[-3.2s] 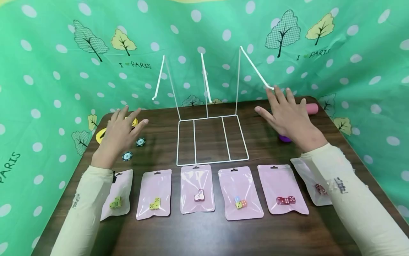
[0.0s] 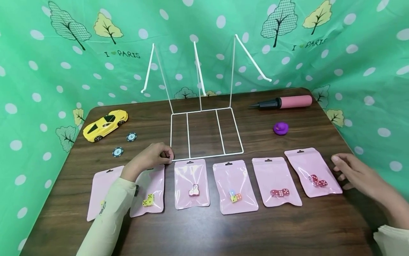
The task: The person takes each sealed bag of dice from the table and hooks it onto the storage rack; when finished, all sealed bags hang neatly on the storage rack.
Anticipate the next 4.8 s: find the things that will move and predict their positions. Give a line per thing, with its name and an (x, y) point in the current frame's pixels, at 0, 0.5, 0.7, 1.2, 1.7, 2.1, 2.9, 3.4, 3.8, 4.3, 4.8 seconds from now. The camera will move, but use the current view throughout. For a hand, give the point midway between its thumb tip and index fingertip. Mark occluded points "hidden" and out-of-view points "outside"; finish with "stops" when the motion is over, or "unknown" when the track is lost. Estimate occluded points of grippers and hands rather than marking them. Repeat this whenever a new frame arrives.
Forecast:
pink bag of red dice: (313, 172) (313, 172) (310, 174) (311, 169) (314, 156) (304, 149) (273, 146) (273, 138) (269, 126) (271, 115) (262, 110)
right hand: (343, 159) (337, 167) (335, 171) (336, 167) (339, 153) (332, 150) (306, 148) (308, 143) (303, 129) (302, 116) (292, 110)

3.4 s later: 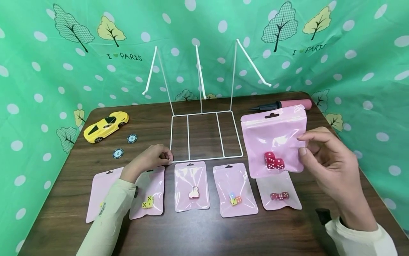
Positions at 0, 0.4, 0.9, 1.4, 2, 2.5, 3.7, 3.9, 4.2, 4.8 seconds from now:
pink bag of red dice: (274, 142) (269, 130) (271, 119) (263, 114) (255, 101) (246, 89) (238, 73) (237, 71) (235, 66) (236, 64)
right hand: (308, 146) (303, 132) (302, 120) (292, 113) (279, 98) (268, 85) (259, 68) (258, 66) (256, 63) (287, 59)

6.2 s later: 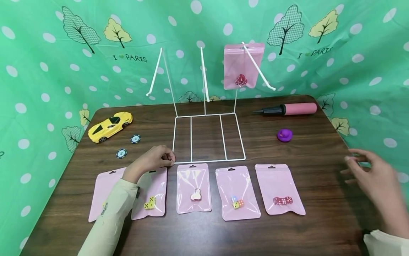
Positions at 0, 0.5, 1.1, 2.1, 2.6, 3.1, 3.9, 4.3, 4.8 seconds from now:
pink bag of red dice: (279, 189) (279, 189) (279, 189) (279, 182) (270, 169) (263, 152) (273, 121) (271, 120) (265, 116)
right hand: (357, 153) (319, 176) (301, 182) (300, 176) (298, 166) (294, 148) (306, 120) (303, 117) (293, 112)

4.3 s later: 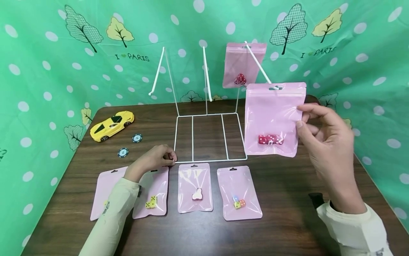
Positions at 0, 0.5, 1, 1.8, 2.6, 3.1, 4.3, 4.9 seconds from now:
pink bag of red dice: (273, 119) (267, 116) (260, 105) (252, 87) (248, 80) (245, 72) (244, 68) (244, 68)
right hand: (306, 117) (296, 112) (286, 98) (276, 80) (272, 74) (268, 68) (303, 80) (329, 115)

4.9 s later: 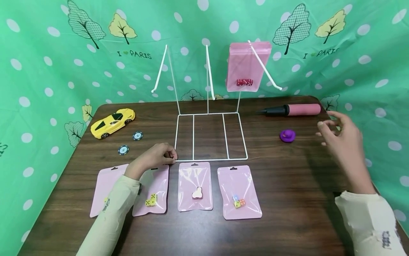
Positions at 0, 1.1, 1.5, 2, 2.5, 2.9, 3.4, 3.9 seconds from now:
pink bag of multicolored dice: (239, 192) (239, 192) (239, 192) (239, 192) (237, 193) (241, 184) (232, 174) (224, 160)
right hand: (332, 116) (284, 171) (264, 177) (256, 178) (252, 181) (253, 171) (250, 166) (249, 153)

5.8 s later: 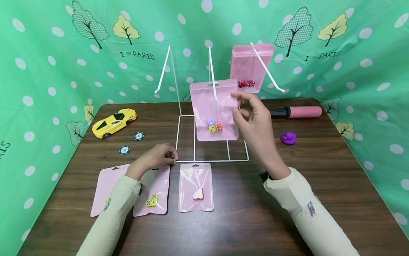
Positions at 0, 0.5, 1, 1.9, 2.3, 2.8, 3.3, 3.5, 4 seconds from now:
pink bag of multicolored dice: (215, 110) (211, 94) (209, 81) (212, 77) stops
left hand: (181, 162) (182, 162) (181, 162) (178, 162) (163, 168) (136, 181) (109, 193) (110, 196) (111, 202)
right hand: (240, 102) (234, 86) (231, 73) (269, 107) (258, 147) (253, 160) stops

